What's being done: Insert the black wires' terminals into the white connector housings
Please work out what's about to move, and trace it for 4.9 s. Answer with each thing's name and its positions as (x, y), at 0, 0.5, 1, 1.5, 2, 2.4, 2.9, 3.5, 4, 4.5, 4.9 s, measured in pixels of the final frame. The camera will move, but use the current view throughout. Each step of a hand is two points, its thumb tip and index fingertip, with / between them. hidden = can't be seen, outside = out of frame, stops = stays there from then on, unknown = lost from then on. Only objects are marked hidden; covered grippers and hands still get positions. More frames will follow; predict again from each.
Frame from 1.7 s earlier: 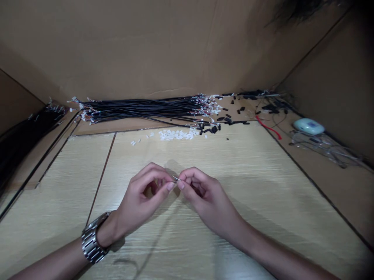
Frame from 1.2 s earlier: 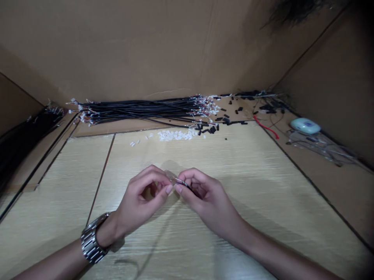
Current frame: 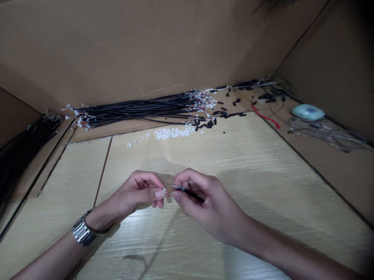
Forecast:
black cable with colored wire ends: (192, 194) (191, 193) (191, 192) (183, 200) (189, 190) (189, 194) (191, 197) (191, 196) (188, 194) (190, 190) (189, 190)
small white connector housing: (165, 191) (167, 191) (166, 195) (166, 199) (167, 188) (167, 193) (166, 191) (166, 191) (167, 190) stops
left hand: (167, 192)/(164, 197) (169, 190)/(166, 196) (166, 194)/(171, 189) (169, 197)/(162, 203) (166, 187)/(167, 190) (166, 193)/(165, 199) (166, 190)/(164, 197) (167, 190)/(163, 198) (169, 188)/(164, 198) (170, 188)/(166, 198) (172, 186)/(167, 196)
right hand: (173, 194)/(175, 197) (174, 192)/(178, 195) (174, 189)/(177, 193) (176, 201)/(168, 200) (176, 195)/(173, 192) (175, 194)/(174, 194) (178, 197)/(172, 196) (178, 194)/(175, 197) (178, 195)/(172, 195) (180, 191)/(175, 190) (180, 190)/(173, 192)

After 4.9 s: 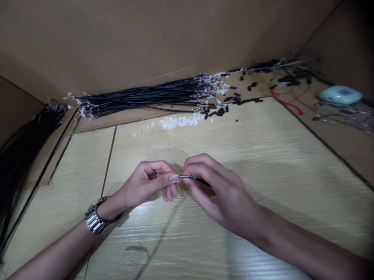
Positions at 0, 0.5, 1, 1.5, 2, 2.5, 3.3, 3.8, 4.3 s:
black cable with colored wire ends: (200, 180) (200, 181) (191, 167) (188, 169) (190, 170) (188, 172) (200, 178) (198, 188) (196, 186)
small white connector housing: (177, 178) (177, 176) (181, 181) (182, 183) (181, 183) (178, 183) (181, 182) (173, 186) (174, 188)
left hand: (181, 176)/(176, 186) (179, 175)/(176, 184) (182, 181)/(180, 187) (184, 185)/(180, 190) (181, 174)/(177, 176) (179, 176)/(178, 177) (185, 188)/(182, 194) (176, 186)/(173, 198) (176, 191)/(177, 202)
right hand: (189, 181)/(183, 182) (185, 176)/(186, 180) (180, 169)/(183, 168) (180, 172)/(181, 172) (179, 172)/(184, 176) (178, 173)/(183, 177) (181, 174)/(184, 179) (183, 187)/(184, 190) (182, 185)/(186, 190)

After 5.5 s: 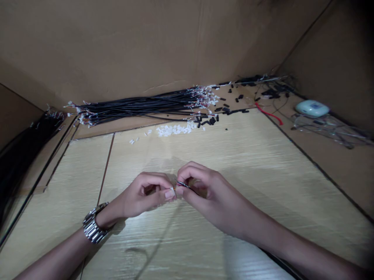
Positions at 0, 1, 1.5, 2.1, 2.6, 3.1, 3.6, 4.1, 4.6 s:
black cable with colored wire ends: (189, 187) (177, 182) (177, 180) (176, 180) (183, 179) (183, 181) (188, 179) (190, 181) (194, 191)
small white connector housing: (173, 191) (166, 193) (167, 189) (166, 189) (168, 187) (168, 183) (170, 184) (172, 186) (168, 189)
left hand: (174, 194)/(173, 202) (171, 185)/(172, 182) (171, 181)/(172, 180) (171, 180)/(172, 179) (170, 182)/(173, 181) (170, 178)/(171, 177) (168, 184)/(171, 182) (170, 183)/(172, 189) (169, 191)/(168, 199)
right hand: (176, 189)/(179, 193) (172, 183)/(177, 190) (173, 179)/(176, 186) (174, 182)/(177, 188) (174, 180)/(175, 183) (174, 183)/(174, 189) (177, 179)/(178, 185) (179, 180)/(179, 186) (179, 189)/(179, 191)

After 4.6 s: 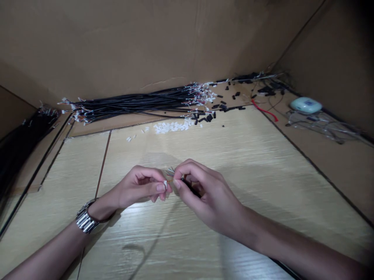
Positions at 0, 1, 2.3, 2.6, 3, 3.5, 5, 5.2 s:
black cable with colored wire ends: (191, 186) (191, 190) (191, 188) (184, 177) (183, 175) (181, 176) (181, 180) (180, 178)
left hand: (166, 186)/(165, 194) (167, 186)/(166, 194) (170, 185)/(169, 193) (171, 187)/(171, 191) (169, 178)/(169, 183) (170, 178)/(172, 179) (166, 184)/(170, 184) (166, 181)/(168, 181)
right hand: (176, 185)/(176, 186) (177, 188)/(176, 188) (175, 184)/(175, 185) (174, 177)/(174, 181) (174, 178)/(172, 182) (175, 178)/(172, 181) (172, 181)/(171, 187) (172, 179)/(173, 186)

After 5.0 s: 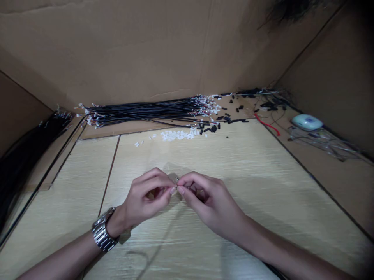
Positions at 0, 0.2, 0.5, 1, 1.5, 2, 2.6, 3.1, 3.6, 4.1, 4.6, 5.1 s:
black cable with colored wire ends: (188, 187) (187, 185) (188, 187) (194, 189) (198, 189) (197, 191) (198, 191) (197, 193) (198, 199) (198, 196) stops
left hand: (173, 190)/(177, 190) (173, 187)/(175, 187) (171, 181)/(171, 180) (172, 191)/(175, 191) (177, 187)/(178, 191) (175, 190)/(177, 193) (175, 187)/(176, 188) (175, 191)/(175, 190) (168, 191)/(176, 195) (173, 193)/(175, 198) (175, 195)/(173, 203) (175, 195)/(174, 203)
right hand: (180, 188)/(178, 193) (180, 185)/(180, 192) (178, 188)/(178, 195) (181, 186)/(181, 191) (185, 185)/(184, 188) (185, 190)/(184, 193) (186, 187)/(186, 190) (184, 186)/(183, 191) (179, 194)/(178, 197) (183, 195)/(180, 196) (183, 197)/(180, 199) (182, 197)/(179, 197)

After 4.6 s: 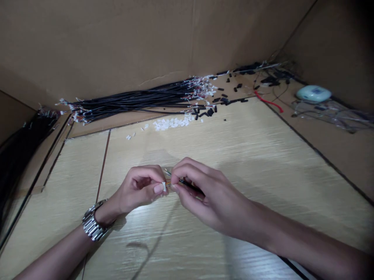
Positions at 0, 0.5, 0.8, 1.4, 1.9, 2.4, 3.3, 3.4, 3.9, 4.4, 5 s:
black cable with colored wire ends: (192, 187) (191, 186) (190, 187) (187, 187) (191, 183) (193, 186) (184, 174) (183, 174) (186, 182) (188, 178) (189, 178)
small white connector housing: (164, 187) (165, 187) (166, 186) (168, 187) (170, 184) (169, 181) (166, 180) (167, 180) (166, 180) (167, 178) (168, 177)
left hand: (167, 187)/(167, 195) (167, 187)/(168, 195) (168, 186)/(169, 195) (167, 186)/(170, 194) (171, 182)/(172, 190) (174, 185)/(175, 190) (170, 170)/(171, 172) (170, 170)/(170, 173) (167, 170)/(167, 169) (165, 178)/(166, 177) (168, 184)/(164, 178)
right hand: (176, 188)/(173, 190) (175, 188)/(171, 189) (175, 188)/(171, 188) (175, 186)/(172, 188) (175, 180)/(173, 183) (172, 173)/(177, 175) (170, 173)/(174, 177) (171, 172)/(173, 176) (168, 181)/(170, 188) (172, 173)/(173, 178) (172, 176)/(176, 181)

